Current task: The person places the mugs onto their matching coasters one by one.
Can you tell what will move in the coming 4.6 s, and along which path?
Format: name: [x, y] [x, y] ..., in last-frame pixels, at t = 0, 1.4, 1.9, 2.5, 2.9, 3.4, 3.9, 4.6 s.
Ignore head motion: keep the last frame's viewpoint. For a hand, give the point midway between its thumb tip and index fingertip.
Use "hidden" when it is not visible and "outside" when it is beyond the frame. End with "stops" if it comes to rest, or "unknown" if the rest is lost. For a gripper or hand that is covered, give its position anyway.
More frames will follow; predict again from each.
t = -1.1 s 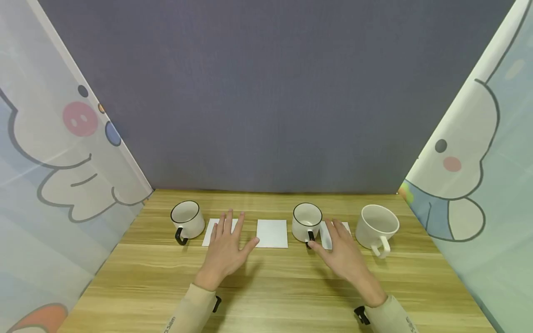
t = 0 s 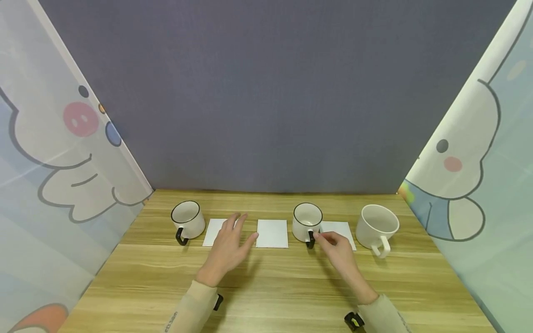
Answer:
left hand: [249, 228] [257, 223] [261, 228] [262, 230] [261, 236] [258, 242] stops

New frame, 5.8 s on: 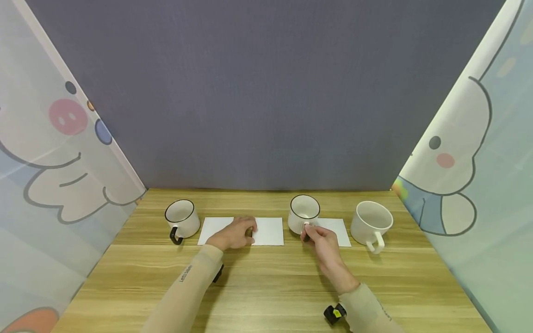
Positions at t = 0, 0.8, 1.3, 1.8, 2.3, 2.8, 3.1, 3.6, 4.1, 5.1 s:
white mug with black rim and handle: [303, 215] [298, 211] [293, 209] [289, 209] [285, 209] [281, 210] [279, 211] [274, 212] [272, 214] [269, 216]
right hand: [304, 233] [299, 230] [292, 227] [288, 227] [284, 227] [279, 226] [277, 226] [272, 226] [269, 228] [263, 232]

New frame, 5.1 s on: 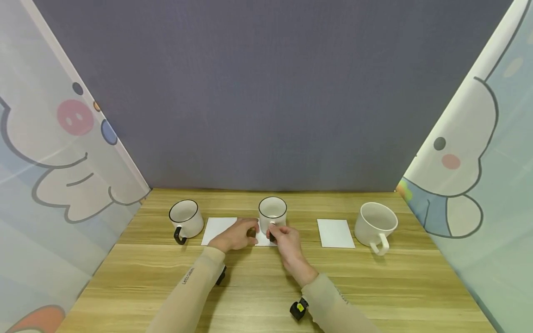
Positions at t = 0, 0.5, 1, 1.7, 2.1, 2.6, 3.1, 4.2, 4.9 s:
right hand: [266, 233] [267, 236] [266, 237] [268, 238] [278, 237] [290, 234] [300, 232] [331, 222] [358, 220]

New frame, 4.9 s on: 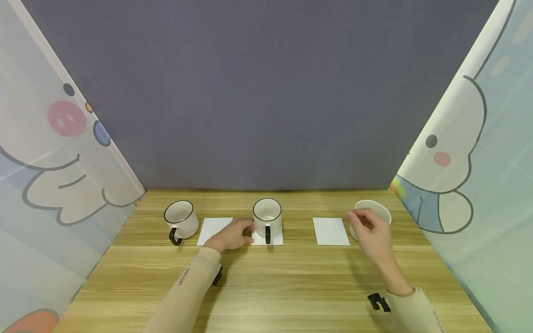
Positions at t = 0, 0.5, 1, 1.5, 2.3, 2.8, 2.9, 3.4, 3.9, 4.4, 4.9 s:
left hand: [252, 241] [252, 241] [252, 241] [252, 241] [251, 242] [252, 241] [251, 241] [252, 241] [251, 242] [248, 232] [246, 217]
right hand: [353, 218] [367, 216] [377, 217] [384, 221] [384, 236] [375, 241] stops

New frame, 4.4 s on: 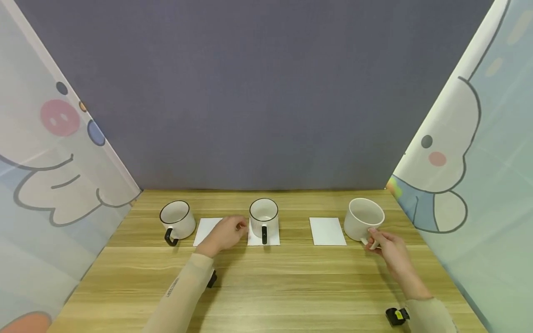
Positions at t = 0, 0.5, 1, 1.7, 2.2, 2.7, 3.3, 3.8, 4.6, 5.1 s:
left hand: [245, 232] [242, 218] [254, 213] [276, 212] [290, 210] [306, 215] [318, 221] [318, 225] [320, 240] [319, 242]

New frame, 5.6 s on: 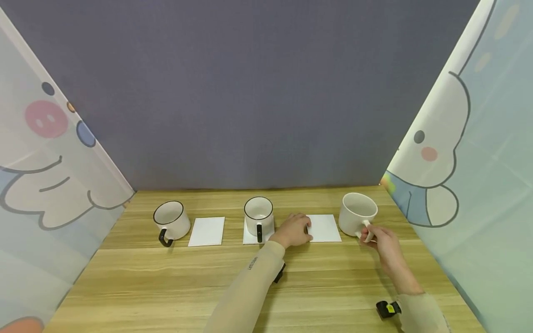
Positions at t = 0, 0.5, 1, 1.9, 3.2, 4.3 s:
large all-white mug: [357, 215] [356, 213] [356, 214] [354, 207] [337, 206] [328, 211]
right hand: [369, 231] [366, 227] [365, 228] [363, 228] [345, 226] [332, 229]

